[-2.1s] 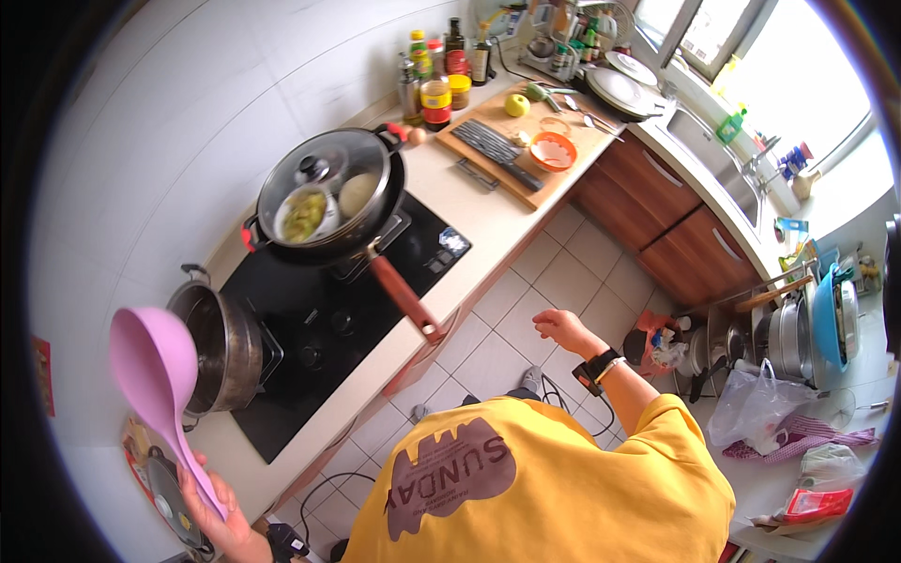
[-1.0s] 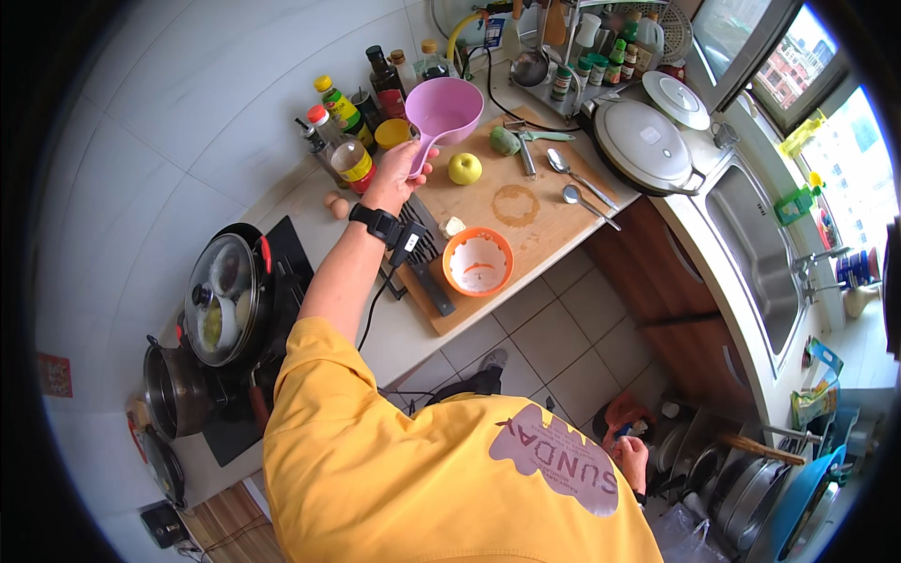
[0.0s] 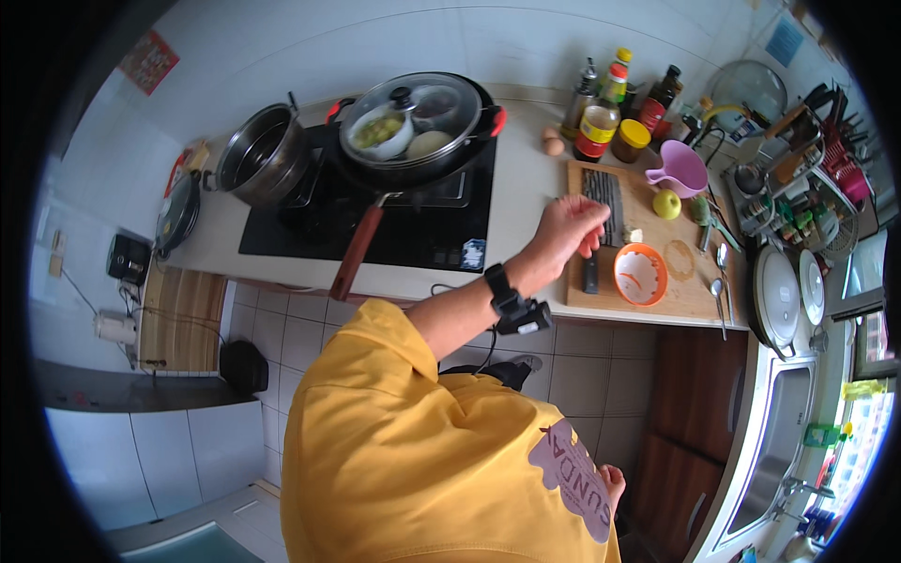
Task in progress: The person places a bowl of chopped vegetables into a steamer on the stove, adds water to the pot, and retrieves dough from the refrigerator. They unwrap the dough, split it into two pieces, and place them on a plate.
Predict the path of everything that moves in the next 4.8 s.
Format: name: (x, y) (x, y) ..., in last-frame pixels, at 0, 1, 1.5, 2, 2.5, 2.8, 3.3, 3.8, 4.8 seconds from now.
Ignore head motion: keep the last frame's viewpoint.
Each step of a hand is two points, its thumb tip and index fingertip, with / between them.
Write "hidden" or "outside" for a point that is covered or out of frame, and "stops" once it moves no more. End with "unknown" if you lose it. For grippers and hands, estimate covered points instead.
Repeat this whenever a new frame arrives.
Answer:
steel steamer tier with glass lid and red handles: (412, 124) (412, 124) (415, 127) (343, 99) (237, 119) (237, 132) (248, 139) (252, 138) (245, 140)
left hand: (605, 209)/(601, 218) (327, 108)/(349, 120) (331, 105)/(353, 110) (247, 83)/(279, 88) (163, 120)/(191, 117) (176, 133)/(200, 134) (194, 140)/(216, 140) (203, 144)/(217, 142) (217, 180)/(222, 182)
right hand: (604, 466)/(600, 468) (529, 132)/(540, 137) (539, 120)/(537, 125) (502, 43)/(499, 61) (337, 40)/(343, 51) (311, 77)/(318, 81) (311, 93)/(319, 97) (311, 97)/(323, 98) (333, 342)/(351, 338)

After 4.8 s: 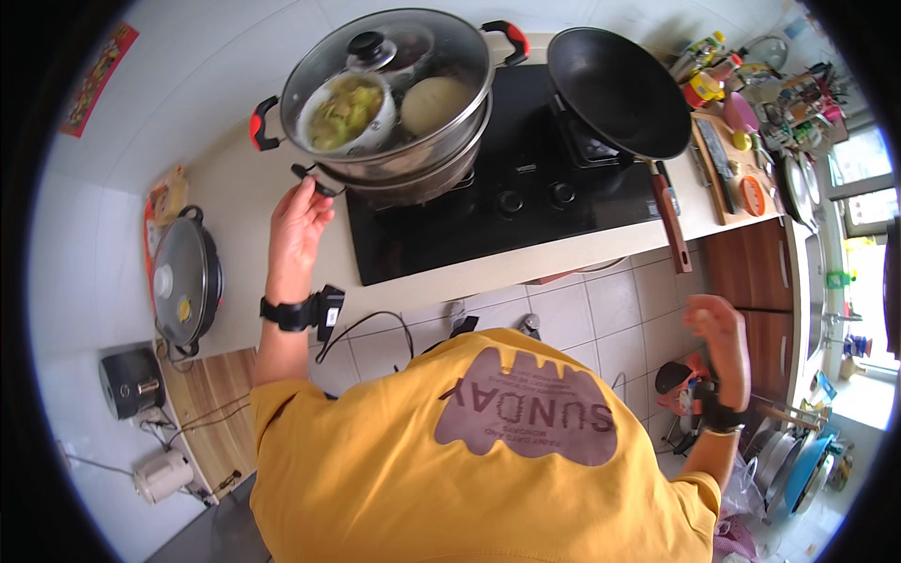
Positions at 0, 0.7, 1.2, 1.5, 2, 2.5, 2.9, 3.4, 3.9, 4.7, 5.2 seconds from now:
left hand: (307, 181)/(314, 182) (304, 181)/(312, 178) (303, 182)/(313, 179) (308, 181)/(320, 176) (315, 173)/(330, 173) (319, 174)/(333, 174) (319, 176)/(333, 175) (318, 177)/(329, 177) stops
right hand: (697, 311)/(692, 302) (499, 207)/(507, 194) (503, 208)/(498, 198) (508, 205)/(506, 204) (516, 200)/(509, 195) (518, 200)/(511, 195) (519, 202)/(511, 196) (518, 201)/(510, 197) (510, 212)/(518, 194) (519, 214)/(510, 185) (514, 210)/(521, 191)

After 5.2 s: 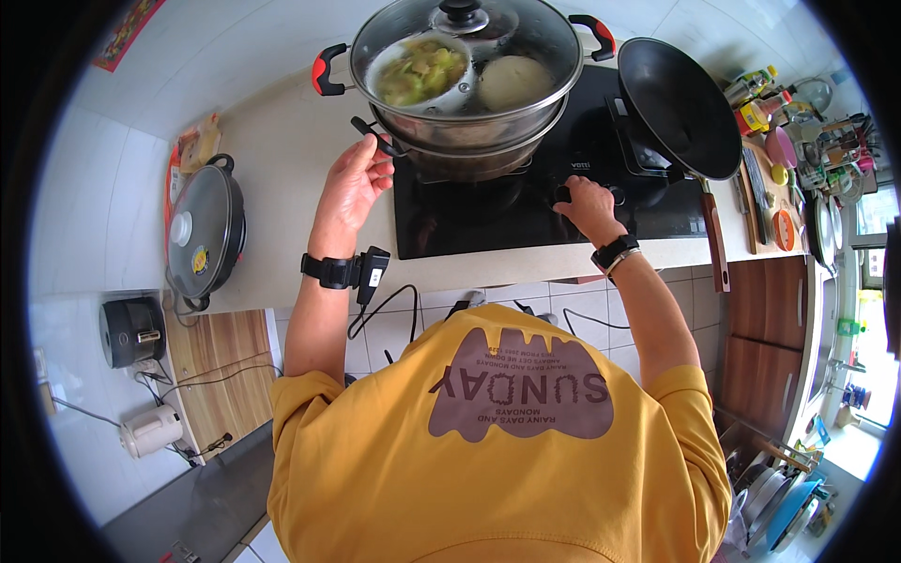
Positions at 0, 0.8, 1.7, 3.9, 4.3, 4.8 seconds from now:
left hand: (369, 137)/(383, 141) (373, 134)/(386, 141) (369, 451)/(374, 443) (456, 498)/(459, 493) (426, 525)/(442, 526) (408, 534)/(417, 532)
right hand: (562, 206)/(570, 188) (568, 207)/(562, 184) (568, 200)/(556, 177) (535, 233)/(530, 228) (500, 370)/(513, 358) (508, 353)/(508, 348)

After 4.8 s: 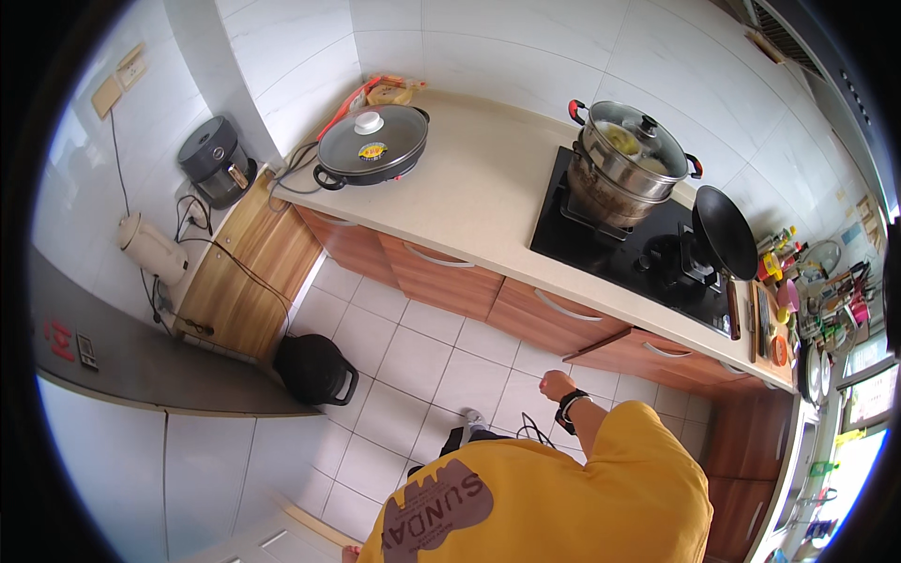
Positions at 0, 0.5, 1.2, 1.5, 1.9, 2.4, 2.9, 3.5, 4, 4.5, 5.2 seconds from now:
silver refrigerator compartment door: (208, 479) (208, 479) (208, 479) (209, 468) (203, 474) (207, 485) (209, 497) (267, 503) (281, 454) (284, 442) (291, 440)
white refrigerator drawer: hidden hidden hidden hidden hidden hidden hidden (193, 488) (193, 488) (202, 470) (217, 500)
left hand: (333, 537)/(345, 540) (243, 557)/(255, 548) (172, 550)/(184, 546) (176, 554)/(188, 551) (170, 561)/(174, 547) (176, 562)/(183, 552) outside/(194, 559) outside (201, 487)/(210, 480) (194, 463)/(196, 458) (249, 520)/(254, 517)
right hand: (540, 390)/(540, 388) (482, 431)/(488, 439) (505, 477)/(509, 482) (513, 496)/(515, 502) (483, 487)/(487, 488) (499, 489)/(503, 490) (503, 507)/(507, 506) (372, 535)/(372, 518) (382, 479)/(396, 450) (397, 458)/(407, 434) (393, 453)/(402, 428)

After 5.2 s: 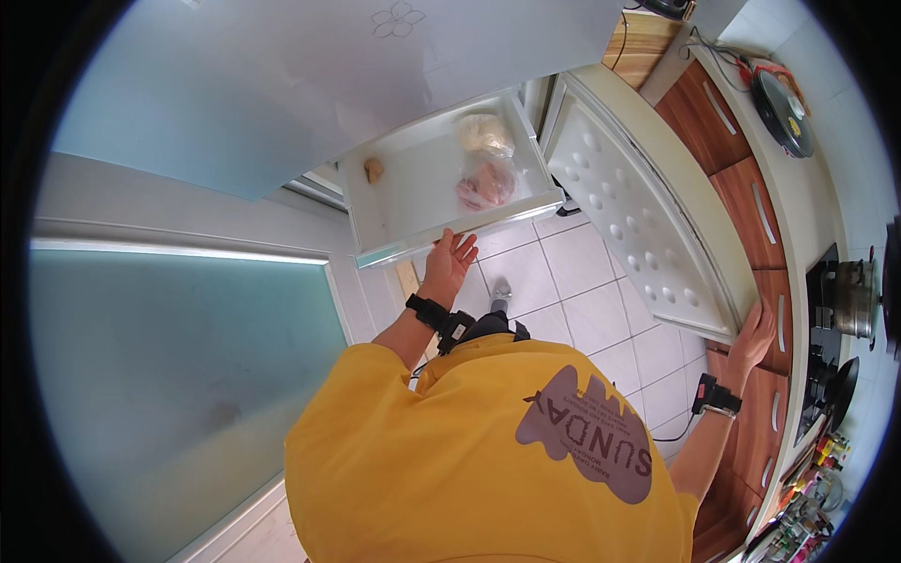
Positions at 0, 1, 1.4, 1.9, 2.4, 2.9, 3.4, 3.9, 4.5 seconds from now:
silver refrigerator compartment door: (645, 211) (647, 215) (643, 211) (683, 232) stops
white refrigerator drawer: (443, 180) (470, 191) stops
clear plastic bag of dough: (484, 135) (492, 154) (476, 151) (658, 339) (717, 416) (774, 424) (791, 380) (822, 310) (826, 222)
left hand: (447, 229)/(454, 231) (481, 130)/(482, 125) (458, 128)/(471, 129) (659, 305)/(668, 293) (740, 397)/(734, 392) (775, 394)/(772, 386) (805, 375)/(802, 375) (832, 287)/(831, 289) (818, 198)/(820, 204)
right hand: (758, 306)/(762, 295) (760, 326)/(762, 317) (758, 317)/(762, 309) (699, 391)/(707, 348) (748, 454)/(753, 452) (797, 428)/(800, 428) (816, 390)/(823, 379) (842, 326)/(843, 315) (835, 264)/(833, 257)

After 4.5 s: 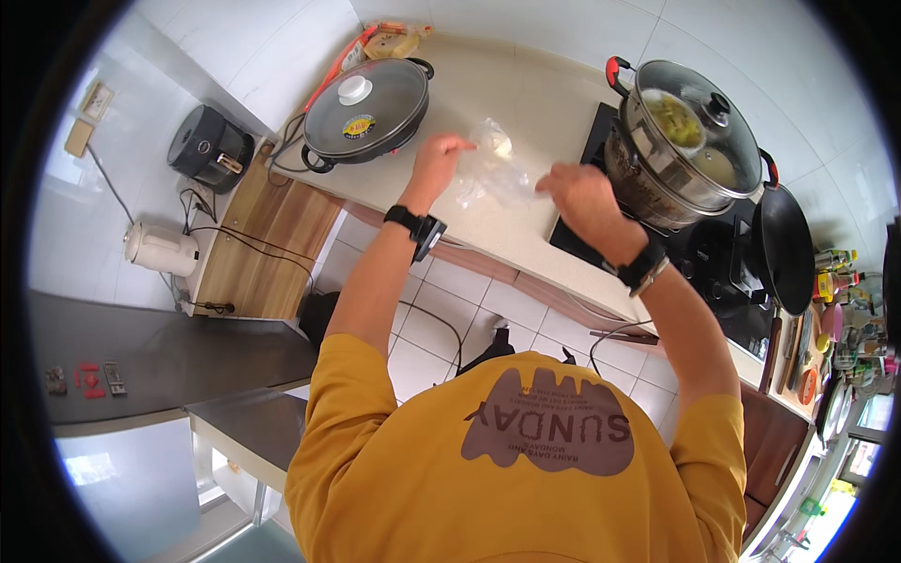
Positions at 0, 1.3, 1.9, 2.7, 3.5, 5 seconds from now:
clear plastic bag of dough: (491, 160) (481, 178) (484, 185) (479, 186) (479, 179) (480, 174)
left hand: (456, 148)/(470, 145) (443, 198)/(436, 183) (452, 175)/(452, 175) (399, 176)/(399, 170) (437, 137)/(437, 146) (430, 138)/(422, 138)
right hand: (558, 193)/(544, 190) (524, 214)/(527, 193) (505, 216)/(505, 201) (530, 220)/(530, 213) (550, 227)/(543, 221) (549, 166)/(563, 154)

